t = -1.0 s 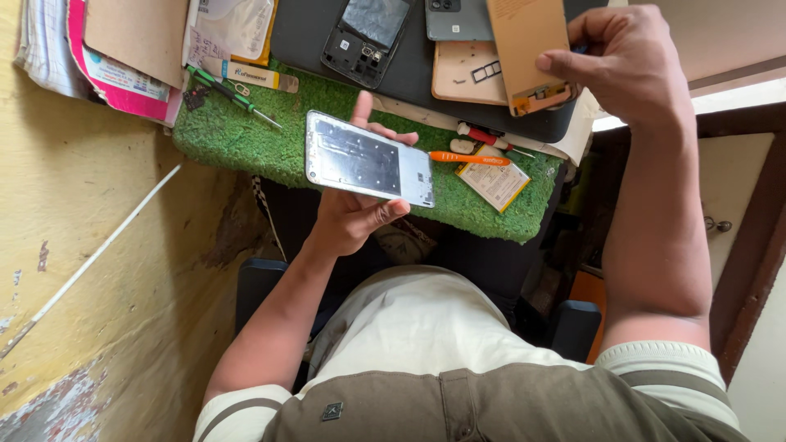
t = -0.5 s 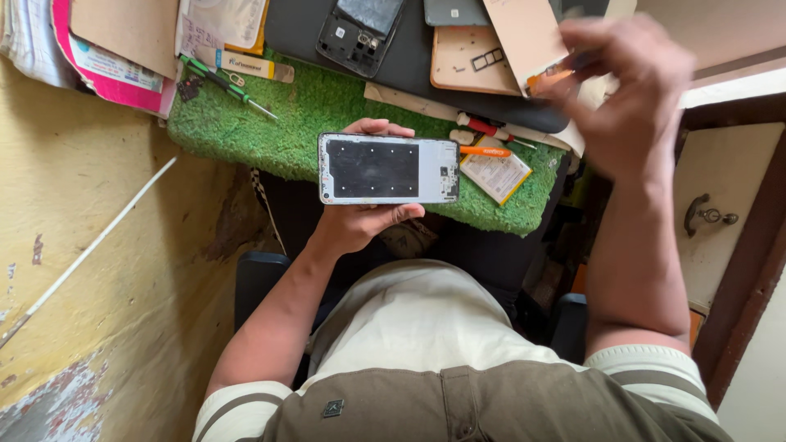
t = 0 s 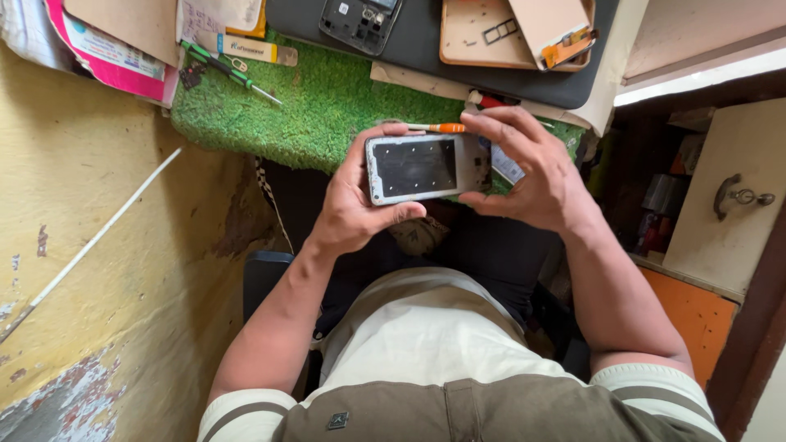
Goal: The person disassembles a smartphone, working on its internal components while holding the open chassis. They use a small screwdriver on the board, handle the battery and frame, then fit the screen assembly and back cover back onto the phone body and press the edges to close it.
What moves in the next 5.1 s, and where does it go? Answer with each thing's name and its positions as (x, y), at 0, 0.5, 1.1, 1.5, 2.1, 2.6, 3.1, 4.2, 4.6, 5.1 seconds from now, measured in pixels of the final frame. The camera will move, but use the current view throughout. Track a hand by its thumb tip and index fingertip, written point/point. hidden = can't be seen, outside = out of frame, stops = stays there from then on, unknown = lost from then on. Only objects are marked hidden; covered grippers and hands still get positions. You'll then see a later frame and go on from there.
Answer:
small metal scraper blade: hidden (505, 156) (410, 168) (403, 174) (404, 171) (398, 184) (406, 169) stops
left hand: (425, 215)/(405, 133) (412, 214)/(398, 127) (399, 225)/(406, 123) (397, 212)/(417, 124) stops
right hand: (465, 198)/(464, 115) (466, 150)/(462, 138) (427, 170)/(424, 161) (422, 176)/(416, 170) (422, 172)/(415, 166) (421, 176)/(410, 175) (422, 169)/(415, 165) stops

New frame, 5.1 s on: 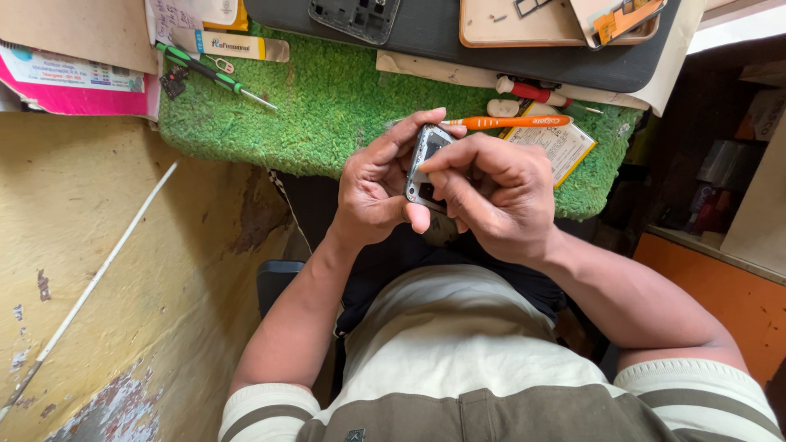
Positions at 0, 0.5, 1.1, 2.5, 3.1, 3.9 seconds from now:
small metal scraper blade: (420, 177) (423, 175) (423, 170) (424, 168) (417, 185) (433, 132)
left hand: (417, 225)/(432, 112) (416, 223)/(433, 111) (417, 222)/(431, 110) (415, 224)/(433, 109) (417, 225)/(435, 111) (406, 198)/(421, 98)
right hand: (446, 170)/(433, 167) (443, 169)/(436, 169) (444, 165)/(436, 164) (444, 164)/(436, 162) (443, 179)/(429, 178) (443, 147)/(436, 127)

